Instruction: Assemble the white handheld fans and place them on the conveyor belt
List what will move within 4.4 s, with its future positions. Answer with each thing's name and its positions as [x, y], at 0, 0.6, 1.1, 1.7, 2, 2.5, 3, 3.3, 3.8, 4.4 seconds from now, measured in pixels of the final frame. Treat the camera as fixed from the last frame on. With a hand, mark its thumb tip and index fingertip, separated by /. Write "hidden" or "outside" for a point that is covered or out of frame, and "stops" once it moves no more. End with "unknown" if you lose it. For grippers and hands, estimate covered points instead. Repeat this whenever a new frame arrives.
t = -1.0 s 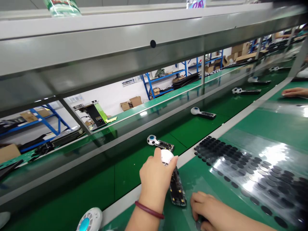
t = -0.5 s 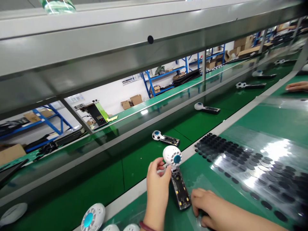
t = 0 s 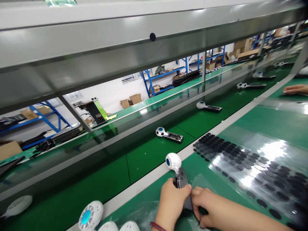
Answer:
white handheld fan with clear handle: [180, 178] [184, 181] [191, 187] [191, 188] [192, 187] [191, 187] [190, 188] [189, 196] [187, 195] [162, 185]
left hand: [187, 185]/[182, 183] [193, 199]/[177, 178] [195, 202]/[179, 181] [193, 201]/[179, 181] [193, 202]/[179, 182] [192, 198]/[180, 181] [192, 194]/[178, 181] [189, 193]/[180, 182] [186, 195]/[179, 185] [160, 178]/[157, 174]
right hand: [206, 225]/[200, 223] [195, 183]/[201, 188] [197, 190]/[199, 194] [198, 191]/[200, 194] [197, 192]/[199, 195] [197, 193]/[198, 196] [198, 178]/[196, 174] [199, 188]/[200, 184] [198, 188]/[197, 183] [213, 217]/[202, 217]

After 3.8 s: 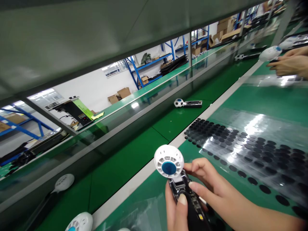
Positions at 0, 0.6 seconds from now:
white handheld fan with clear handle: [180, 189] [154, 183]
left hand: [179, 190]/[172, 177] [151, 177]/[148, 171]
right hand: [190, 182]/[189, 176] [208, 204]/[197, 206]

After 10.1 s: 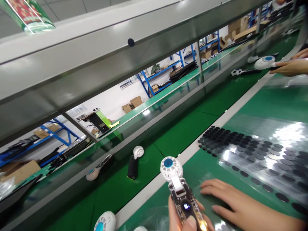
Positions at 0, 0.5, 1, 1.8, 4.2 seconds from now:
white handheld fan with glowing handle: [135, 162] [135, 162] [144, 150] [175, 193] [189, 200]

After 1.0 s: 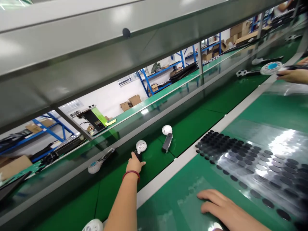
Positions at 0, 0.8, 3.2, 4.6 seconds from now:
white handheld fan with glowing handle: [139, 153] [167, 218] [180, 213] [194, 208]
left hand: [142, 155]/[136, 150] [155, 185]/[174, 181] [169, 191]/[183, 187] [187, 196]/[184, 185]

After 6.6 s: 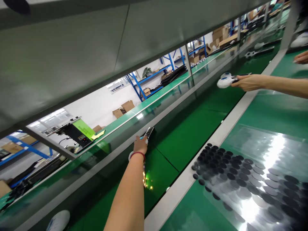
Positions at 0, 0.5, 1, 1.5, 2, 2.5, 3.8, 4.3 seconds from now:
white handheld fan with clear handle: [146, 137] [165, 214] hidden outside outside hidden hidden hidden
left hand: [148, 143]/[146, 137] [160, 189]/[165, 172] outside outside outside outside outside outside

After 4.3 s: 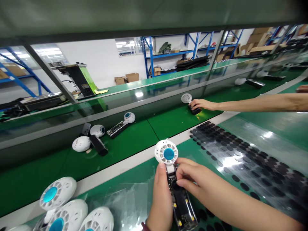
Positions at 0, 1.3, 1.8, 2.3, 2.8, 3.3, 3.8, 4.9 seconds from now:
white handheld fan with clear handle: [175, 182] [174, 183] [174, 183] [174, 183] [175, 181] [172, 171] [147, 158] [170, 159]
white handheld fan with clear handle: [121, 124] [121, 124] [121, 124] [121, 124] [121, 124] [121, 124] [162, 108] [130, 127]
left hand: [160, 161]/[171, 159] [160, 160]/[173, 158] [161, 160]/[172, 157] [161, 160]/[172, 157] [168, 163]/[169, 162] [179, 172]/[160, 156] [148, 154]/[137, 148] [162, 144]/[177, 151]
right hand: [181, 181]/[185, 187] [181, 182]/[185, 188] [181, 180]/[184, 188] [181, 179]/[185, 186] [181, 181]/[174, 172] [184, 154]/[179, 159] [160, 118]/[159, 113] [214, 193]/[198, 187]

